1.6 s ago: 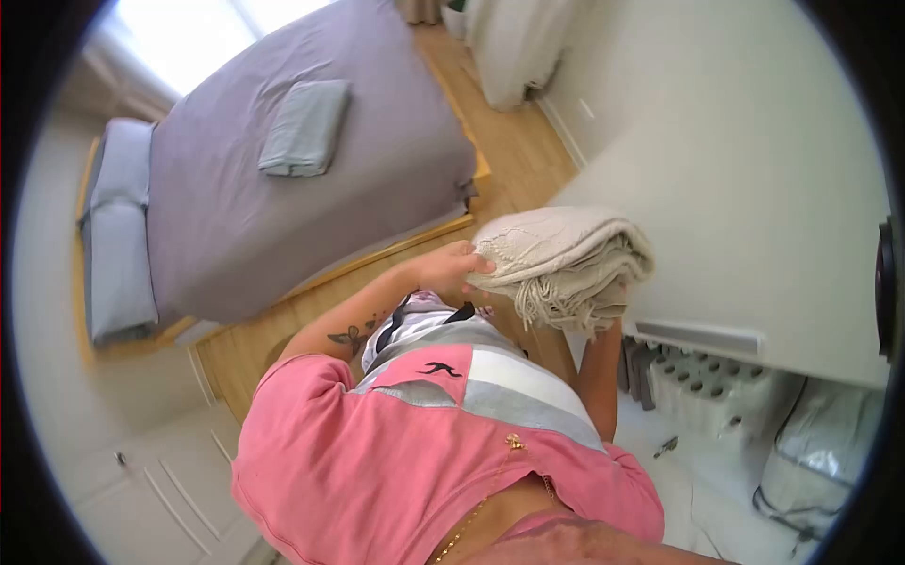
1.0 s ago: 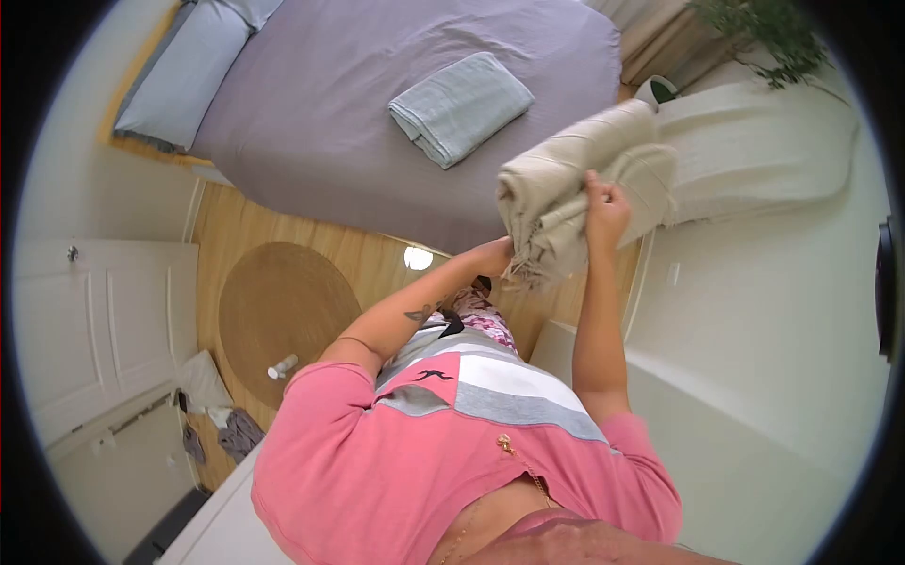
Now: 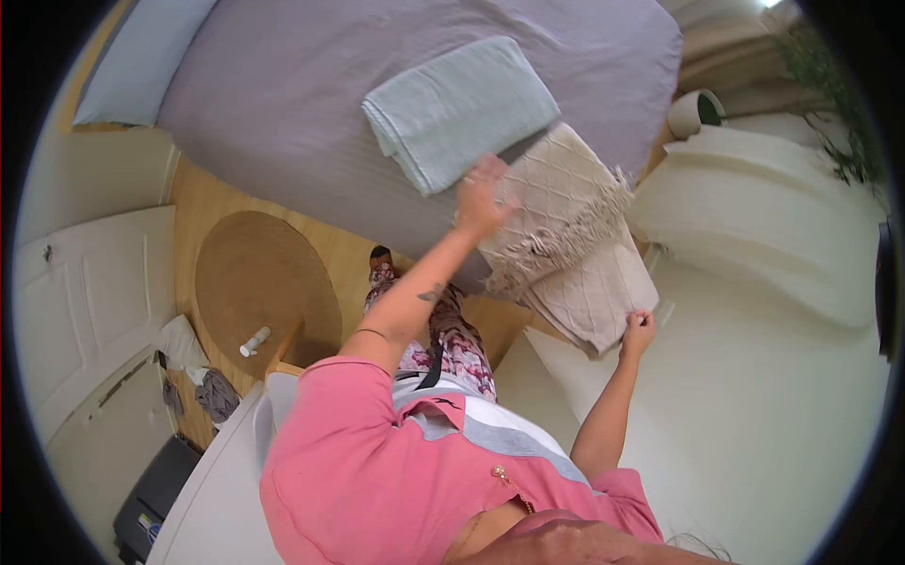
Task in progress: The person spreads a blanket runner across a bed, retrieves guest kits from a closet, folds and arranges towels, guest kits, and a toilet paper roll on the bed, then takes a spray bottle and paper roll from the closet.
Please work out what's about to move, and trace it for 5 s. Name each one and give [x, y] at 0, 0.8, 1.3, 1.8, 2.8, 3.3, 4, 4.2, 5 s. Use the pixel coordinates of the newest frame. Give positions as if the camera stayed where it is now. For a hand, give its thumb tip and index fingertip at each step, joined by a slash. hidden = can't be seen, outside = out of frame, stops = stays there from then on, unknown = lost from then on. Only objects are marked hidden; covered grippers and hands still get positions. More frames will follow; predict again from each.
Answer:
beige fringed knit blanket: [568, 233] [576, 241] [556, 241] [517, 214] [519, 187] [403, 107] [397, 27] [359, 88] [435, 257]
folded light blue towels: [461, 113] [261, 85] [279, 96] stops
left hand: [515, 202]/[499, 164] [208, 108]/[223, 105] [384, 155]/[384, 126] [439, 159]/[440, 154] [513, 114]/[519, 89] unknown
right hand: [630, 317]/[634, 315] [575, 273]/[581, 271] [589, 303]/[605, 298] [618, 325]/[629, 317] [674, 317]/[683, 313] [805, 510]/[808, 503] [757, 319]/[775, 287] [680, 259]/[687, 240] [726, 182]/[730, 174]

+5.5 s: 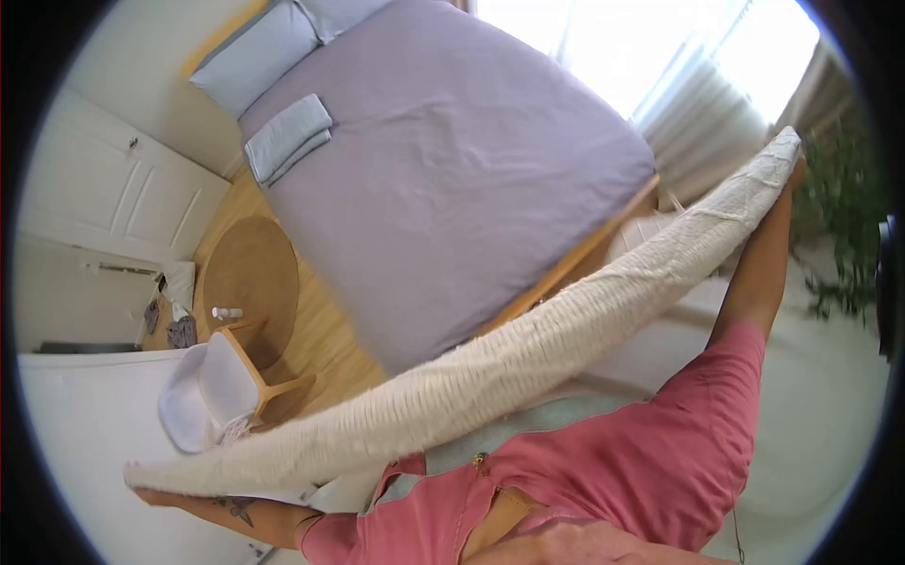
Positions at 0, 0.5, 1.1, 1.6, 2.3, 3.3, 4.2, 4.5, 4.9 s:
beige fringed knit blanket: [488, 374] [397, 136] [405, 188] [444, 194] [444, 194] [466, 142] [466, 146] [483, 136] [510, 94]
left hand: [133, 453]/[128, 443] [103, 331]/[101, 330] [210, 325]/[207, 325] [311, 349]/[305, 352] [546, 182]/[530, 175] [587, 109]/[585, 117] [587, 89]/[594, 103] [609, 94]/[611, 103] [637, 78]/[636, 83]
right hand: [780, 132]/[781, 133] outside [604, 42]/[601, 37] [607, 146]/[612, 138] [666, 177]/[666, 178] [714, 127]/[711, 130] [495, 25]/[481, 22] [494, 32]/[488, 36] outside

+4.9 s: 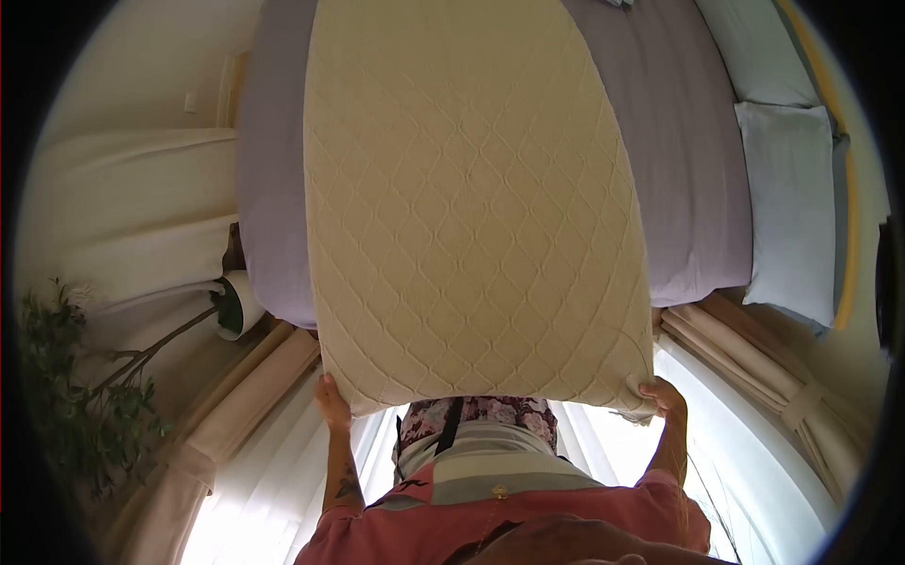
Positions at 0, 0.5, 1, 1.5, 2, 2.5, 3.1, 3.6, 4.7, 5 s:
beige fringed knit blanket: [474, 212] [455, 200] [447, 192] [456, 212] [501, 252] [536, 80] stops
left hand: [326, 376]/[336, 376] [365, 366]/[353, 362] [360, 312]/[353, 308] [395, 319]/[390, 317] [413, 345]/[410, 344] [408, 350]/[405, 348] [406, 349]/[403, 348] [357, 378]/[358, 377] [264, 327]/[262, 329] [226, 323]/[228, 322]
right hand: [639, 386]/[631, 377] [583, 357]/[598, 347] [580, 303]/[588, 303] [592, 304]/[596, 306] [596, 321]/[594, 324] [657, 314]/[652, 308] [687, 270]/[674, 268] [634, 319]/[630, 320] [232, 257]/[223, 240] [244, 287]/[242, 262]

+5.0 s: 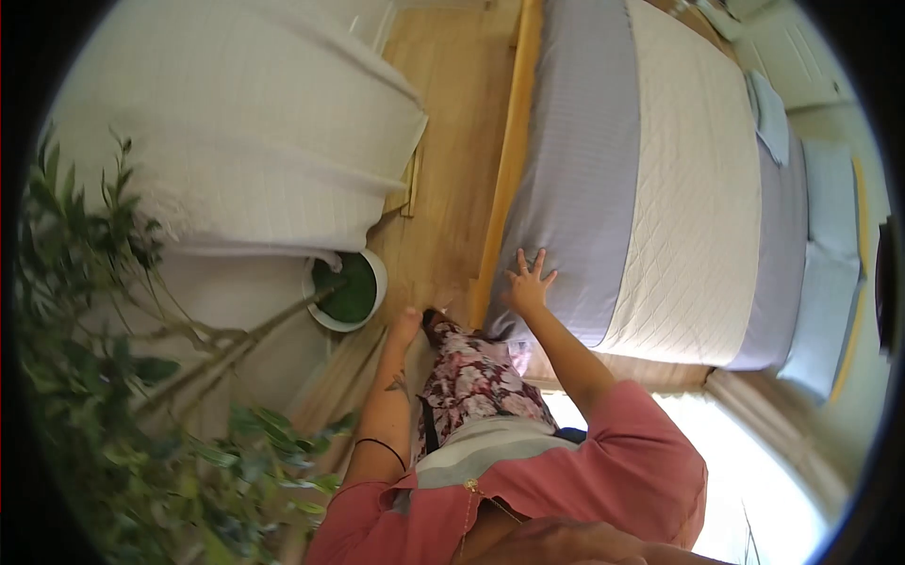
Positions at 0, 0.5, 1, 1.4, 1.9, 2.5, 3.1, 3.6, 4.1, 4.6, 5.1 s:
beige fringed knit blanket: [693, 198] [693, 198] [693, 198] [693, 198] [693, 198] [693, 198] [709, 84] [790, 105] stops
folded light blue towels: [768, 116] [768, 116] [768, 116] [768, 116] [768, 116] [768, 116] [768, 116] [767, 111] [773, 96] [785, 48] [716, 79]
left hand: [420, 313]/[416, 311] [326, 135]/[332, 142] [412, 14]/[412, 25] outside outside [723, 24]/[720, 30] [724, 59]/[717, 61] [771, 106]/[770, 108] [778, 123]/[775, 121] [797, 66]/[783, 60] [751, 93]/[746, 98]
right hand: [509, 293]/[510, 268] [507, 234]/[515, 237] [572, 47]/[567, 55] [545, 69]/[542, 74] outside [697, 16]/[692, 16] [753, 71]/[746, 77] [766, 98]/[751, 102] [768, 71]/[756, 81] [778, 16]/[771, 30] [698, 51]/[686, 60]

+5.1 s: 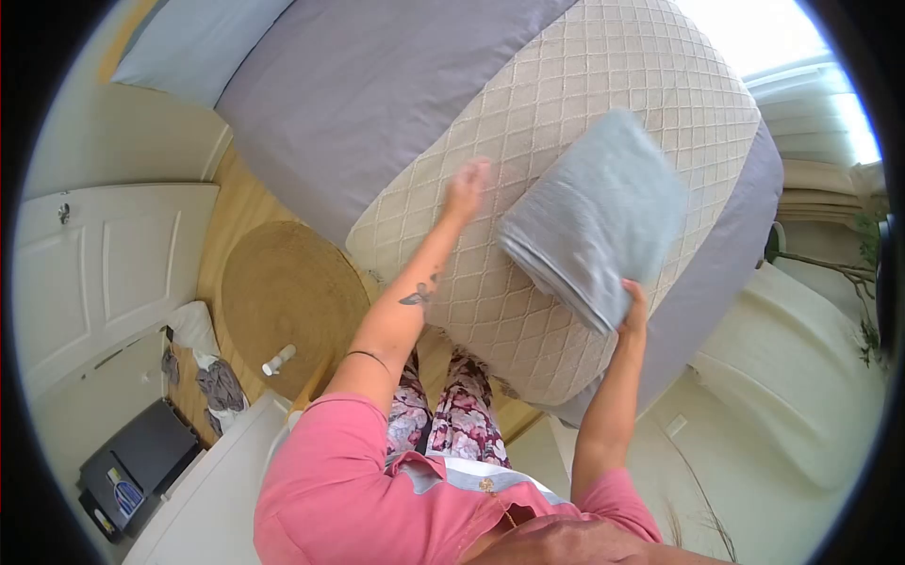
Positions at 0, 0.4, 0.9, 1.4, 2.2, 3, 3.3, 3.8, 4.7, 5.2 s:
beige fringed knit blanket: [530, 155] [514, 163] outside stops
folded light blue towels: [594, 223] [583, 225] [613, 218] stops
left hand: [482, 164]/[486, 160] [393, 160]/[388, 171] [347, 364]/[328, 356] outside outside outside outside outside outside outside
right hand: [636, 284]/[627, 271] [606, 278]/[614, 275] [481, 288]/[490, 263] [251, 470]/[246, 465] outside outside outside outside outside outside

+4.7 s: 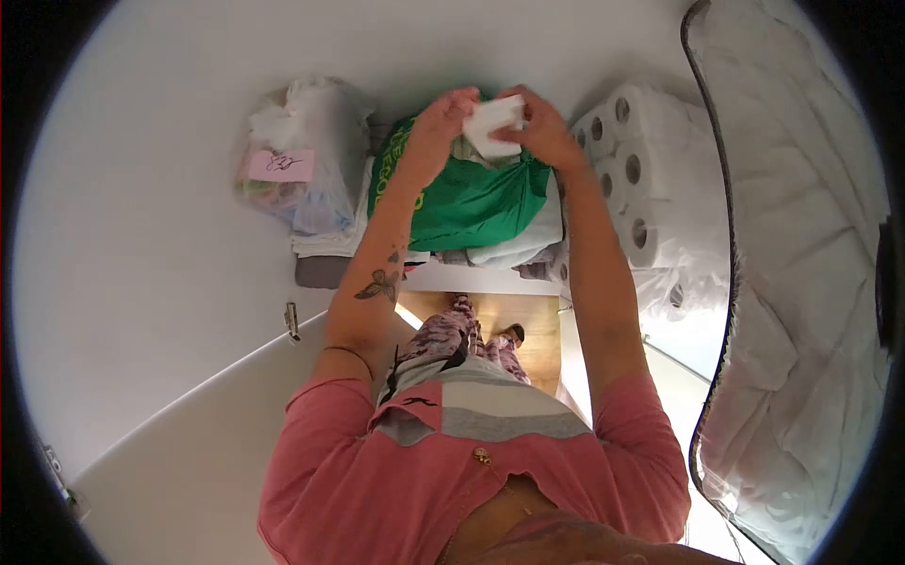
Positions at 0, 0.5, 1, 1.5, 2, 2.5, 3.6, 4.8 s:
green tote bag: [460, 191] [463, 172] [463, 184] stops
white guest kit box: [493, 126] [575, 185] [546, 218] [556, 227] [586, 194] [571, 265] [531, 502] outside
white guest kit box: hidden hidden [498, 145] [481, 134] [572, 279] [559, 338] [549, 501] outside
stack of white guest kit boxes: hidden hidden hidden hidden hidden hidden [491, 491] outside
left hand: [474, 117]/[472, 102] [488, 152]/[469, 137] [510, 151]/[480, 132] [475, 134]/[454, 95] [503, 135]/[504, 131] [483, 133]/[472, 122] [497, 512]/[479, 476] outside
right hand: [499, 132]/[504, 91] [589, 159]/[597, 128] [561, 187]/[560, 164] [569, 212]/[564, 176] [590, 259]/[589, 222] [579, 323]/[576, 288] [543, 511]/[525, 495] outside

